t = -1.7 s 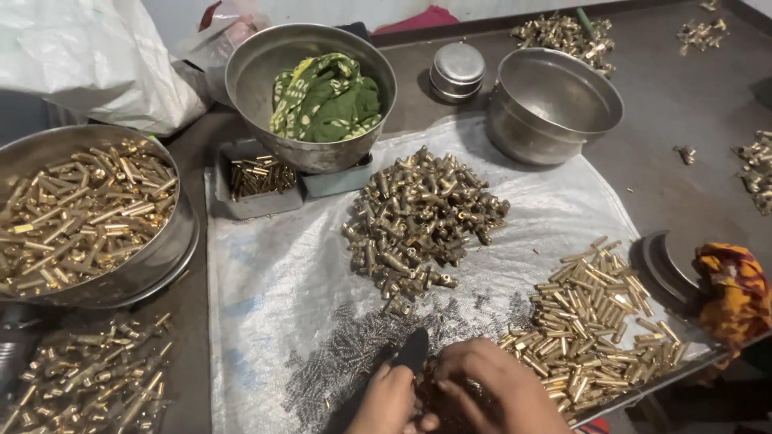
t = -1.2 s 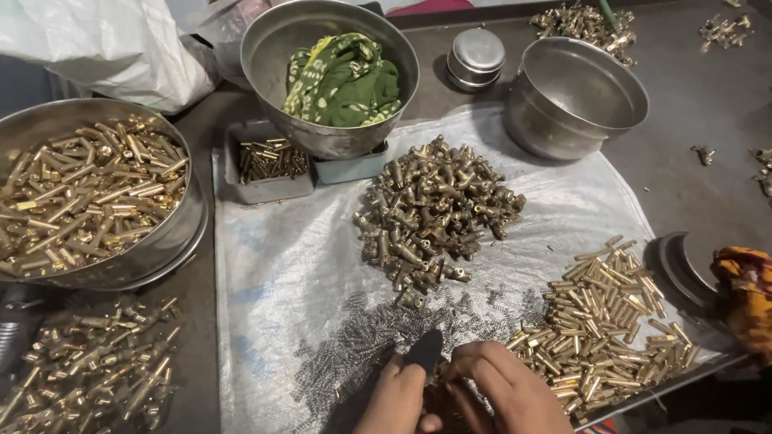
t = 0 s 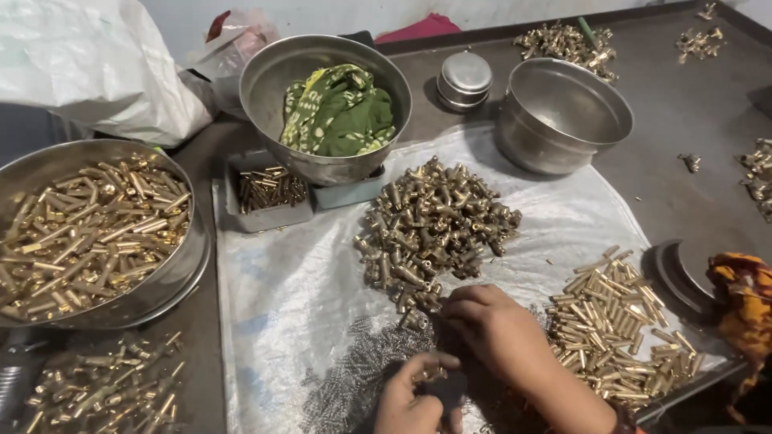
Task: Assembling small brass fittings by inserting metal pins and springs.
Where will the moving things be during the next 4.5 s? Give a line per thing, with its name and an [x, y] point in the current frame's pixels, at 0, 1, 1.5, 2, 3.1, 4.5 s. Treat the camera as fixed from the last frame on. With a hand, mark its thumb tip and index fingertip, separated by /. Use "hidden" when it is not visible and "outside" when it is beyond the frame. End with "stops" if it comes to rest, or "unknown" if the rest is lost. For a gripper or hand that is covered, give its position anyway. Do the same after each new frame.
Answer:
brass T-shaped fitting: hidden [447, 394] [441, 388] [451, 398] [457, 414] [452, 401]
handful of brass fittings: [428, 377] hidden hidden hidden outside [444, 431]
left hand: [452, 388]/[448, 354] [458, 420]/[467, 391] [441, 419]/[462, 385] [448, 422]/[466, 384] [460, 380]/[471, 406] [440, 418]/[440, 397]
right hand: [453, 329]/[446, 314] [504, 357]/[502, 339] [566, 259]/[577, 256] [482, 382]/[471, 364] [497, 380]/[486, 344] [467, 411]/[471, 400]

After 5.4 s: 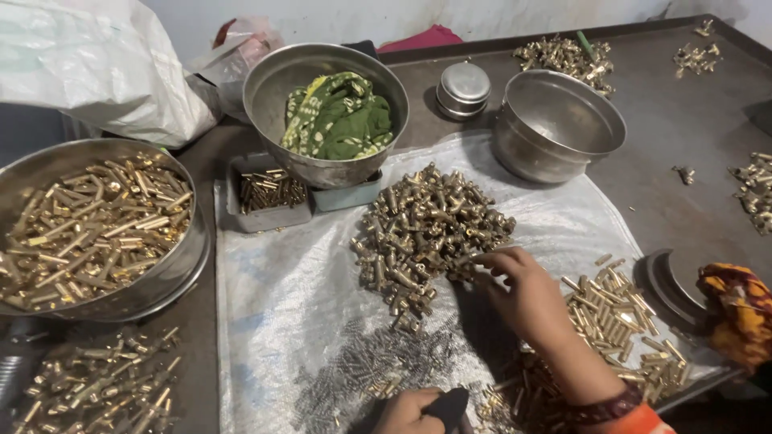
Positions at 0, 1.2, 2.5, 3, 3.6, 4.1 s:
brass T-shaped fitting: [464, 272] hidden [441, 388] [449, 398] [452, 411] [451, 388]
left hand: [444, 423]/[456, 420] [428, 407]/[426, 378] [449, 404]/[453, 373] [444, 424]/[462, 395] outside/[469, 414] [440, 385]/[456, 389]
right hand: [481, 287]/[479, 263] [488, 353]/[488, 339] [508, 297]/[506, 285] [469, 383]/[459, 373] [469, 406]/[456, 393] [499, 351]/[493, 334]

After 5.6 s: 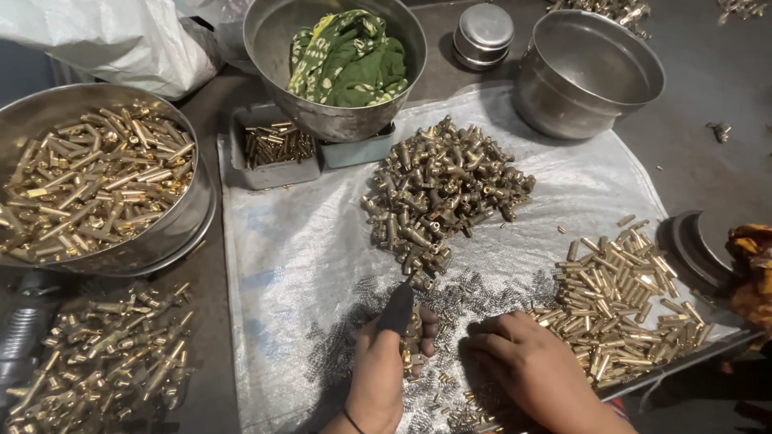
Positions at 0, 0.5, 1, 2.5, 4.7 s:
brass T-shaped fitting: [414, 321] [417, 322] [422, 329] [441, 340] hidden
handful of brass fittings: [409, 350] [413, 353] [417, 357] [431, 382] hidden
left hand: [402, 303]/[431, 322] [405, 303]/[432, 320] [409, 307]/[436, 323] [424, 317]/[444, 332] [432, 375]/[467, 323]
right hand: [485, 363]/[471, 342] [467, 368]/[456, 346] [474, 365]/[451, 331] [464, 363]/[467, 346] [541, 342]/[546, 327]

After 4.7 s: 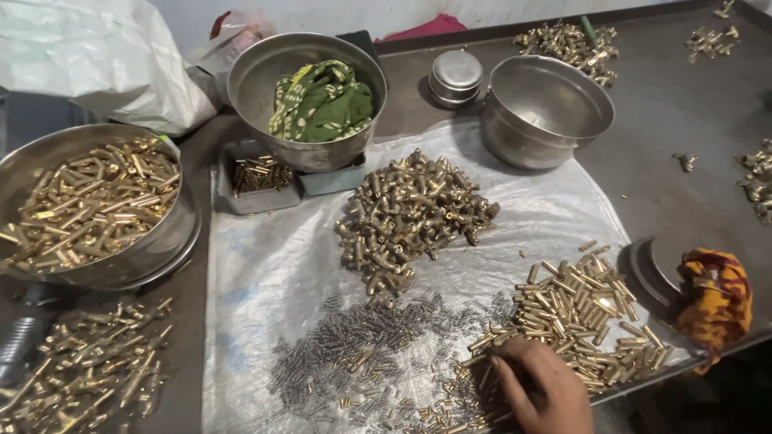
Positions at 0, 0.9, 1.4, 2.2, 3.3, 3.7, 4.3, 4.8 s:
brass T-shaped fitting: hidden hidden hidden [306, 263] [432, 361] [430, 367] [414, 347] [429, 373]
left hand: [352, 380]/[388, 335] [357, 269]/[349, 257] [315, 287]/[320, 267] [295, 274]/[298, 260] [435, 390]/[449, 357] [439, 396]/[455, 373] [416, 378]/[436, 347] [430, 394]/[440, 375]
right hand: [499, 365]/[504, 350] [497, 369]/[502, 356] [496, 367]/[501, 355] [505, 360]/[509, 343] [460, 353]/[457, 340] [449, 375]/[446, 365] [480, 371]/[481, 347] [456, 359]/[454, 350]

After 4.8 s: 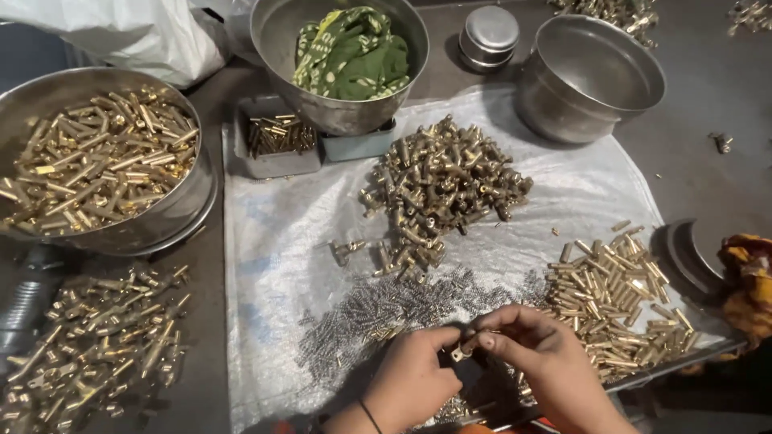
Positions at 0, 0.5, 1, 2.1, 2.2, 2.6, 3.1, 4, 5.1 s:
brass T-shaped fitting: [460, 353] [465, 364] [446, 341] [451, 353] [460, 348] hidden hidden hidden hidden
brass T-shaped fitting: hidden hidden hidden hidden hidden [429, 261] [458, 272] [459, 361] [450, 341]
left hand: [462, 375]/[470, 355] [486, 387]/[492, 376] [433, 333]/[452, 347] [437, 344]/[449, 350] [448, 335]/[461, 354] [482, 368]/[492, 387] [452, 362]/[464, 335] [476, 385]/[480, 373] [454, 372]/[478, 343]
right hand: [488, 340]/[485, 330] [485, 358]/[478, 347] [479, 359]/[470, 340] [467, 374]/[473, 360] [483, 339]/[485, 330] [438, 276]/[439, 260] [465, 288]/[465, 271] [451, 262]/[452, 253] [536, 270]/[541, 260]

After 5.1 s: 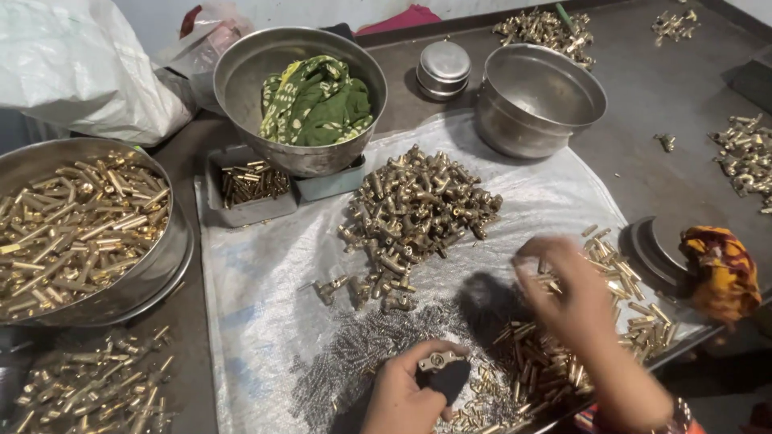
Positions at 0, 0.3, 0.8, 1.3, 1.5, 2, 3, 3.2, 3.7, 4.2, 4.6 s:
brass T-shaped fitting: [438, 360] [434, 363] [441, 376] [458, 394] [468, 407] [439, 372] [434, 367] [428, 365] [439, 370] [433, 389] [431, 375]
left hand: [446, 391]/[466, 359] [454, 377]/[464, 360] [444, 394]/[457, 371] [467, 408]/[468, 390] [477, 424]/[482, 407] [442, 347]/[454, 392] [418, 340]/[437, 376] [406, 361]/[420, 370] [431, 344]/[433, 363] [415, 373]/[415, 364] [421, 352]/[426, 362]
right hand: [510, 279]/[514, 268] [533, 262]/[539, 250] [470, 357]/[460, 343] [478, 391]/[473, 377] [485, 401]/[481, 389] [505, 342]/[503, 324] [472, 375]/[462, 354] [456, 384]/[451, 367] [461, 386]/[461, 368] [458, 397]/[460, 382] [453, 395]/[451, 377]

